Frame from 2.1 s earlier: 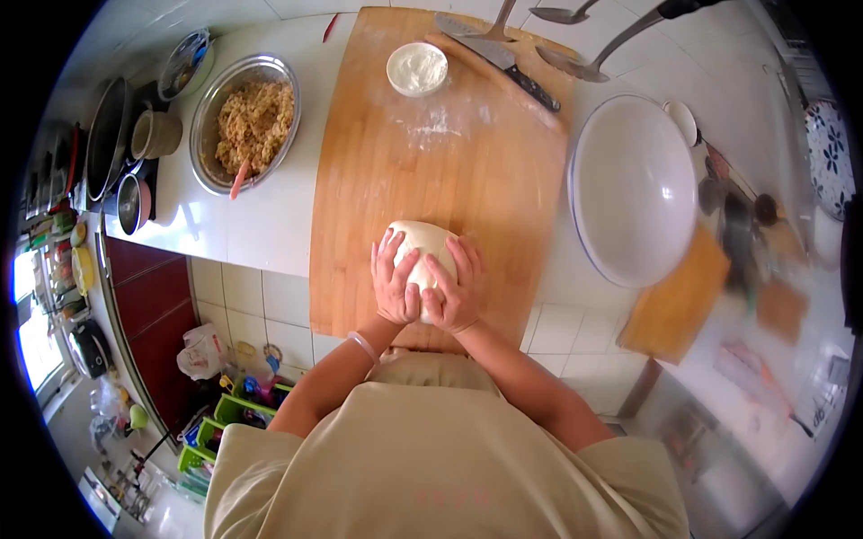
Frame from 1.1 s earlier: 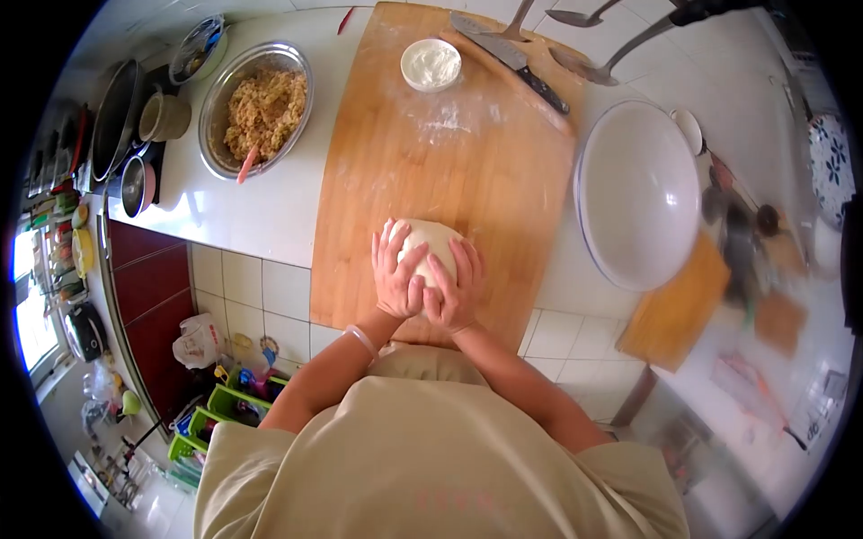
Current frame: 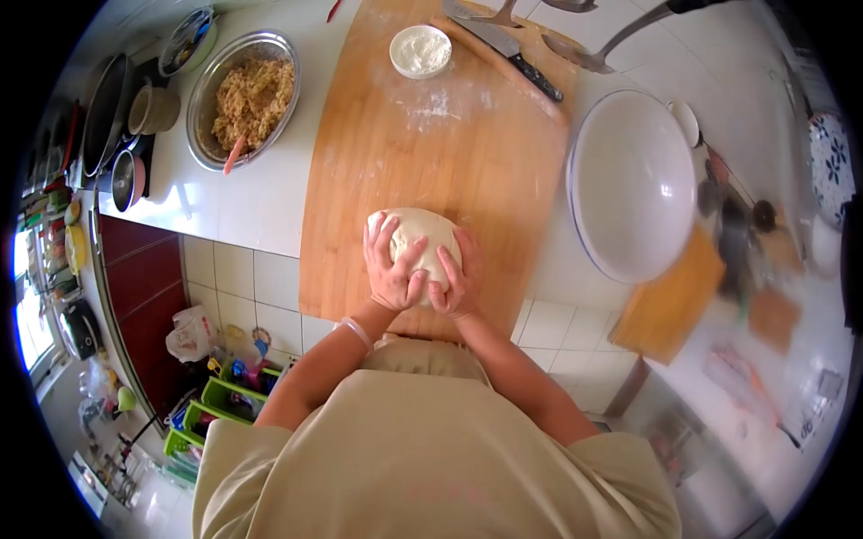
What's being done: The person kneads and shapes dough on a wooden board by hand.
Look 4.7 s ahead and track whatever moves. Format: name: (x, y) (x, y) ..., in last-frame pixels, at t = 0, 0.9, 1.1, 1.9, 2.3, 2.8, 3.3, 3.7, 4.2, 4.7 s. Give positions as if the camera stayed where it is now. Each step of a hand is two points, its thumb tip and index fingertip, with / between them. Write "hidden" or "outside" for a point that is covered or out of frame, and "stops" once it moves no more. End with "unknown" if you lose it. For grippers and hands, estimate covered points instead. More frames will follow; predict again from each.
ball of pale dough: (418, 248) (427, 249) (425, 236) (413, 250) (413, 246) (418, 196) (407, 254) (415, 209) (409, 250) (411, 222)
left hand: (424, 266)/(422, 233) (428, 226)/(422, 189) (423, 250)/(421, 215) (401, 203)/(407, 177) (405, 260)/(400, 222) (403, 120)/(415, 106) (396, 265)/(394, 229) (410, 184)/(406, 159) (394, 215)/(389, 183) (401, 208)/(399, 176)
right hand: (430, 275)/(441, 240) (434, 246)/(434, 219) (430, 269)/(428, 240) (418, 228)/(425, 203) (418, 282)/(420, 251) (454, 169)/(460, 153) (406, 286)/(402, 257) (426, 199)/(425, 172) (407, 225)/(412, 201) (414, 221)/(415, 190)

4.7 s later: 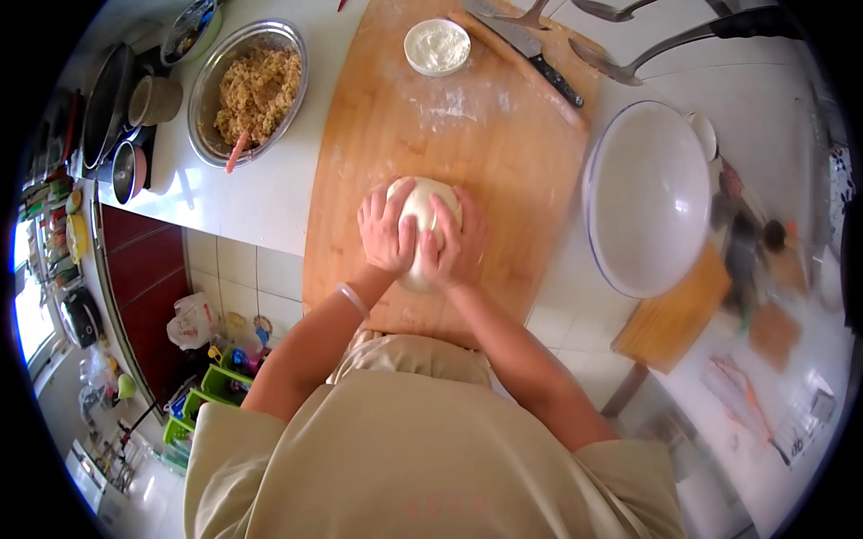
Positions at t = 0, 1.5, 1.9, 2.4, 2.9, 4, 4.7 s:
ball of pale dough: (422, 230) (418, 226) (408, 250) (421, 192) (412, 259) (416, 261) (422, 223)
left hand: (413, 215)/(411, 181) (416, 163)/(416, 142) (401, 262)/(395, 219) (422, 120)/(421, 115) (402, 277)/(385, 228) (407, 274)/(406, 237) (407, 145)/(415, 129)
right hand: (425, 230)/(428, 197) (459, 195)/(465, 173) (411, 275)/(411, 242) (449, 157)/(447, 143) (413, 295)/(415, 258) (416, 295)/(422, 262) (465, 202)/(472, 182)

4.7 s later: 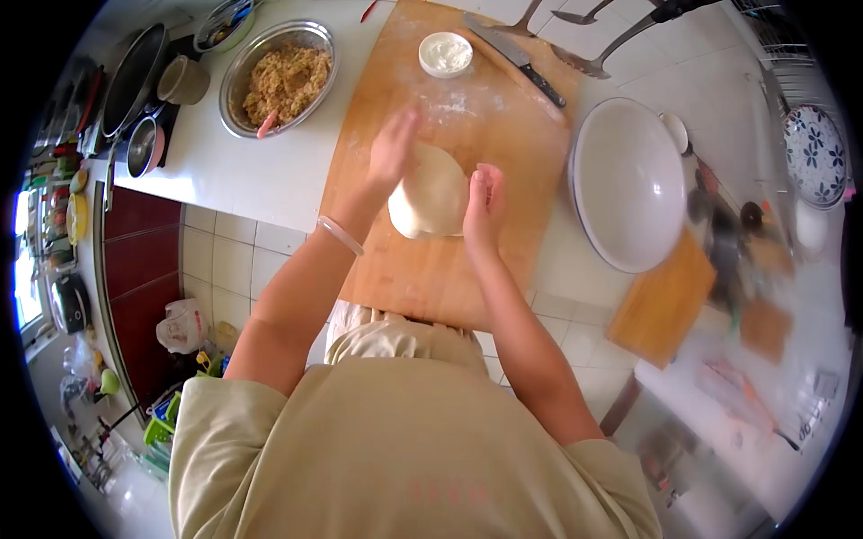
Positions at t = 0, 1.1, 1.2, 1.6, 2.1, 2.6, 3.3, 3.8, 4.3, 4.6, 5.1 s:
ball of pale dough: (430, 191) (438, 191) (434, 203) (434, 225) (442, 163) (419, 208) (431, 176) (428, 205) (426, 168) (410, 182) (401, 190)
left hand: (421, 122)/(426, 115) (431, 113)/(432, 99) (432, 153)/(430, 134) (431, 236)/(432, 202) (438, 84)/(453, 80) (413, 216)/(409, 180) (417, 100)/(420, 95) (420, 215)/(413, 178) (425, 124)/(433, 112) (410, 196)/(406, 164) (396, 210)/(393, 181)
right hand: (469, 169)/(474, 158) (493, 162)/(480, 157) (447, 169)/(445, 158) (441, 252)/(446, 221) (491, 152)/(489, 142) (419, 242)/(429, 206) (475, 152)/(473, 143) (434, 235)/(442, 199) (464, 142)/(455, 144) (434, 51)/(438, 47) (457, 125)/(460, 103)

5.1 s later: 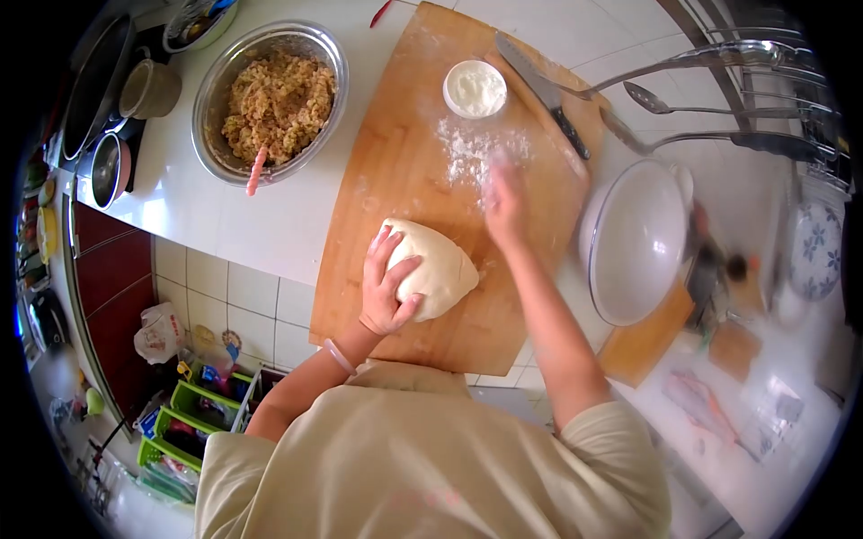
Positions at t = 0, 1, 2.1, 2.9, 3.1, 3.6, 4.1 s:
ball of pale dough: (426, 269) (457, 308) (459, 272) (454, 286) (466, 253) (452, 261) (467, 249)
left hand: (421, 293)/(417, 258) (463, 332)/(461, 298) (442, 275)/(438, 233) (445, 305)/(443, 264) (467, 260)/(463, 218) (453, 222)/(448, 189) (475, 226)/(473, 195)
right hand: (484, 183)/(489, 157) (467, 325)/(476, 296) (464, 297)/(480, 263) (459, 317)/(470, 286) (479, 268)/(490, 235) (474, 248)/(481, 222) (493, 246)/(499, 217)

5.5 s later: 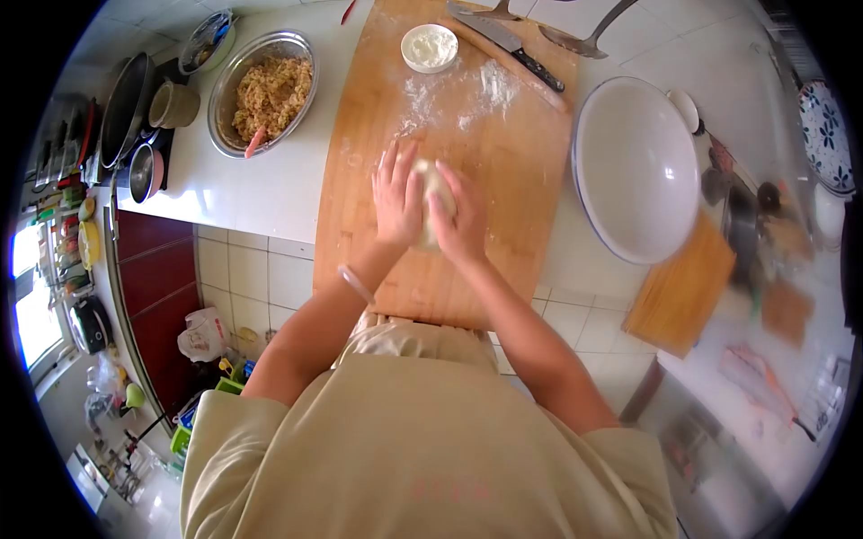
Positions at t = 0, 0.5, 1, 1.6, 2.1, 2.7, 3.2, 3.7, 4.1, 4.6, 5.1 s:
ball of pale dough: (426, 203) (441, 179) (430, 229) (432, 178) (435, 222) (432, 214) (448, 181) (434, 243) (444, 182) (413, 226) (426, 206)
left hand: (416, 176)/(414, 149) (449, 144)/(439, 123) (422, 220)/(417, 182) (415, 109)/(433, 98) (437, 212)/(435, 182) (424, 177)/(419, 149) (458, 138)/(445, 126) (429, 229)/(422, 191) (447, 120)/(450, 119) (394, 208)/(396, 183) (435, 196)/(424, 160)
right hand: (431, 196)/(440, 171) (467, 162)/(474, 141) (446, 226)/(444, 198) (486, 158)/(478, 145) (453, 235)/(461, 201) (456, 191)/(449, 173) (503, 158)/(484, 149) (463, 247)/(461, 214) (489, 166)/(468, 158) (451, 121)/(458, 94) (455, 205)/(457, 179)

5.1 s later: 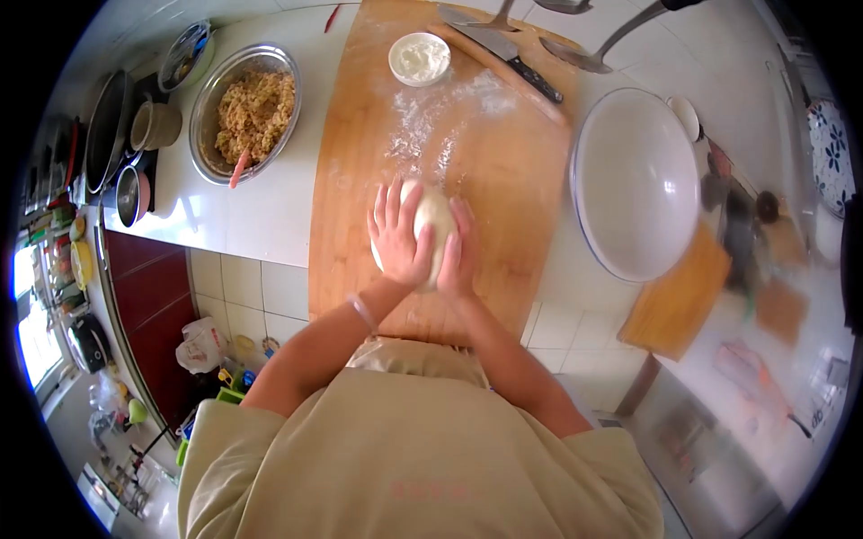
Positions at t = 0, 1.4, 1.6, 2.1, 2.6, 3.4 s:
ball of pale dough: (421, 234) (413, 245) (417, 276) (412, 234) (423, 230) (426, 211)
left hand: (430, 224)/(417, 186) (409, 202)/(403, 172) (409, 272)/(399, 229) (393, 178)/(396, 159) (429, 194)/(413, 177) (427, 178)/(420, 159)
right hand: (451, 234)/(453, 204) (438, 219)/(433, 205) (436, 283)/(446, 243) (449, 213)/(445, 200) (462, 216)/(465, 194) (478, 188)/(465, 179)

